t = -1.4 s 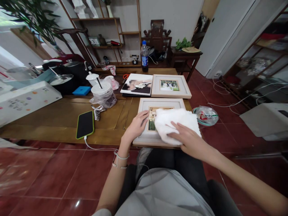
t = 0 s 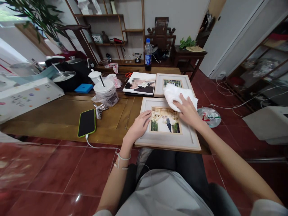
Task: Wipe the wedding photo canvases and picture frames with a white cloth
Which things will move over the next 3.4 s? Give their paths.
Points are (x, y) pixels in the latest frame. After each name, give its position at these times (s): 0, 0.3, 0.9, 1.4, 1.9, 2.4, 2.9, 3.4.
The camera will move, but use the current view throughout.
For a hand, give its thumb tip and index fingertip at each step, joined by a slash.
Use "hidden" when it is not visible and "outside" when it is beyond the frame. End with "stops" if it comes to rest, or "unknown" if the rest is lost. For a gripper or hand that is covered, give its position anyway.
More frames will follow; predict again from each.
white cloth: (180, 98) (176, 111) (174, 121) (174, 109) (175, 140) (177, 98) (176, 140) (175, 109)
right hand: (182, 113)/(171, 103) (179, 127)/(163, 122) (181, 139)/(163, 131) (179, 123)/(163, 117) (194, 159)/(169, 153) (179, 110)/(167, 102) (193, 158)/(166, 153) (181, 122)/(165, 114)

